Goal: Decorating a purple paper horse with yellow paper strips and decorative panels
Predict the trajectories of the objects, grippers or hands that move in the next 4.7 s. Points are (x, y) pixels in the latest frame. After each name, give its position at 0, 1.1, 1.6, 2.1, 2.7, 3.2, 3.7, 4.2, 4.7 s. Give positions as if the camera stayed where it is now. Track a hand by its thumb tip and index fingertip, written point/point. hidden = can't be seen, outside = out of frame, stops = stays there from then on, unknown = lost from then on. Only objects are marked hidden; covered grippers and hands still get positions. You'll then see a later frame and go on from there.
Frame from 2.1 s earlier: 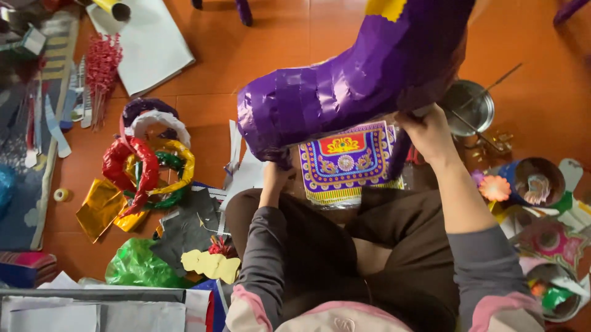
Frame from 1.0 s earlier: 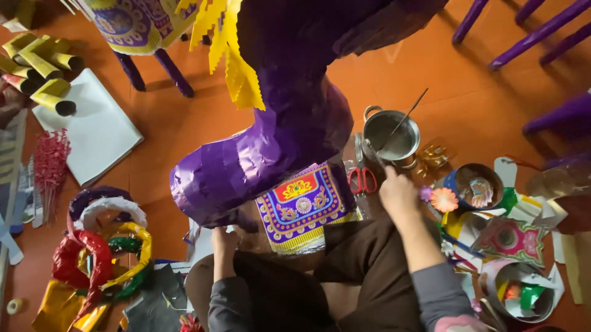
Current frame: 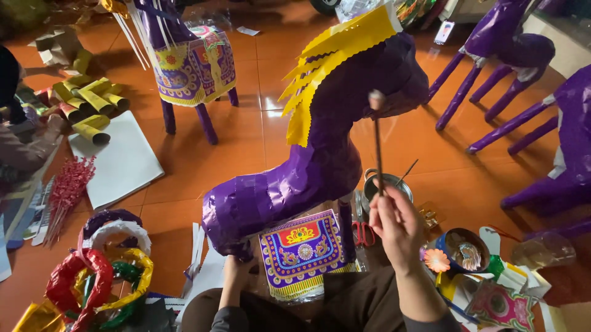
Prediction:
purple paper horse: (312, 171) (322, 162) stops
yellow fringed paper mane: (325, 60) (348, 27) (353, 32) (347, 40) (326, 57) (327, 58) (325, 68) (322, 58) (320, 61)
long dark glue brush with white tip: (378, 152) (488, 32) (475, 21) outside outside outside outside outside outside
left hand: (256, 261)/(248, 257) (354, 48)/outside (375, 22)/outside (372, 26)/outside (331, 34)/outside (290, 138)/(281, 105) (299, 141)/(286, 131) (298, 136)/(291, 137) (296, 137)/(290, 137)
right hand: (379, 203)/(374, 187) (548, 36)/(534, 32) (503, 35)/(493, 26) (485, 7)/outside (370, 25)/(368, 12) (389, 2)/outside (376, 24)/(359, 19) outside outside

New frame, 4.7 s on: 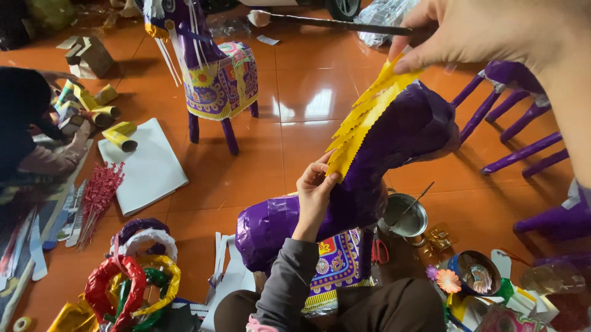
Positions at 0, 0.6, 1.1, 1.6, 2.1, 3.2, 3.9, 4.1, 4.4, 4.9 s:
long dark glue brush with white tip: (337, 24) (361, 14) (368, 18) (397, 26) (410, 43) (413, 49) (452, 50) (442, 71) (431, 53) (429, 52)
right hand: (393, 69)/(391, 64) (404, 68)/(398, 62) (407, 70)/(405, 64) (417, 84)/(415, 75) (415, 88)/(415, 80) (417, 97)/(417, 89) (431, 85)/(427, 75) (421, 98)/(417, 69) stops

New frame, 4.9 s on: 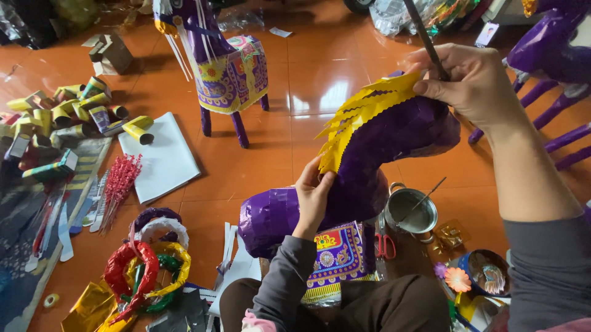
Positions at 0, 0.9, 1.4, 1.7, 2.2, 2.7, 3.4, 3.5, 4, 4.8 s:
purple paper horse: (353, 186) (353, 186) (353, 186) (345, 185) (340, 184) (343, 182) (364, 174) (371, 173) (383, 167) (389, 167)
yellow fringed paper mane: (358, 109) (348, 105) (344, 106) (341, 103) (343, 102) (326, 127) (361, 112) (372, 101) (401, 107) (402, 116)
long dark glue brush with white tip: (425, 39) (400, 147) (390, 187) (384, 186) (380, 188) (408, 223) (386, 239) (390, 239) (353, 248) (326, 247)
left hand: (332, 173)/(324, 156) (328, 185)/(317, 163) (355, 202)/(316, 153) (353, 202)/(316, 156) (350, 203)/(312, 156) (219, 263)/(210, 257) (255, 265)/(251, 254) (262, 263)/(258, 257) (282, 262)/(277, 253) (279, 253)/(275, 255)
right hand: (413, 88)/(412, 60) (518, 95)/(499, 93) (402, 224)/(394, 211) (397, 223)/(392, 213) (385, 212)/(388, 204) (423, 242)/(421, 238) (384, 252)/(391, 243) (388, 251)/(390, 245) (351, 270)/(354, 266) (326, 274)/(328, 266)

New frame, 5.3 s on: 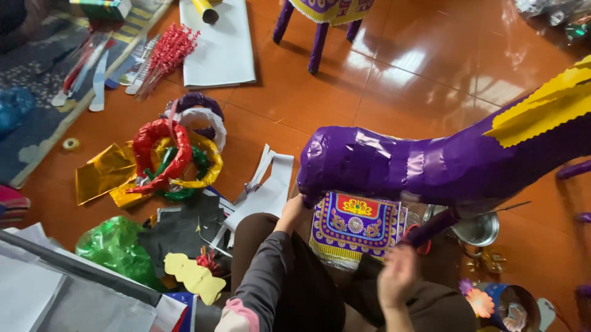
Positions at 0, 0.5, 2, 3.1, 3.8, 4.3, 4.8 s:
purple paper horse: (471, 166) (465, 168) (464, 169) (457, 178) stops
yellow fringed paper mane: (547, 106) (549, 91) (539, 74) (513, 85) hidden hidden hidden
long dark glue brush with white tip: (404, 226) (372, 212) (468, 235) (477, 237) (424, 243) (380, 248) (381, 230)
left hand: (319, 206)/(309, 202) (317, 211)/(310, 204) (315, 213)/(309, 201) (337, 243)/(337, 241) (335, 246)/(338, 224) (329, 232)/(333, 219) (332, 251)/(340, 220)
right hand: (396, 254)/(396, 243) (374, 239)/(370, 232) (453, 253)/(445, 255) (473, 253)/(476, 243) unknown

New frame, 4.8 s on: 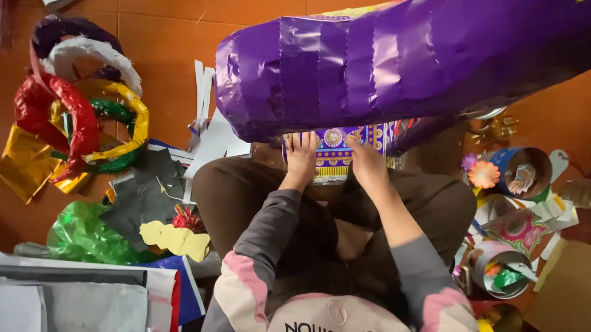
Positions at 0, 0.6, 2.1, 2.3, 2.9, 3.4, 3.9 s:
long dark glue brush with white tip: (358, 136) (364, 134) (485, 116) (498, 136) (498, 136) hidden hidden
left hand: (313, 168)/(313, 133) (314, 174)/(312, 137) (363, 196)/(362, 194) (353, 194)/(343, 197) (337, 174)/(340, 164) (179, 179)/(178, 180) (141, 236)/(138, 238)
right hand: (352, 158)/(348, 151) (359, 157)/(356, 141) (476, 127)/(480, 123) (428, 160)/(441, 151) (375, 189)/(377, 191) (367, 188)/(367, 187) (361, 190)/(359, 183)

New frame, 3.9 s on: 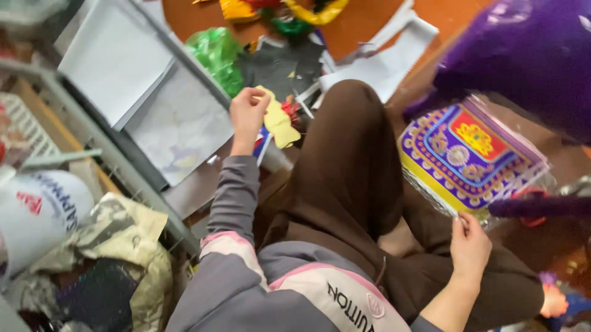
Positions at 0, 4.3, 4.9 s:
pale yellow scalloped paper cutout: (277, 120) (270, 90) (350, 173)
left hand: (268, 97)/(265, 96) (261, 94)/(258, 102) (354, 170)/(360, 168)
right hand: (458, 221)/(458, 215) (456, 201)/(460, 195) (358, 185)/(364, 178)

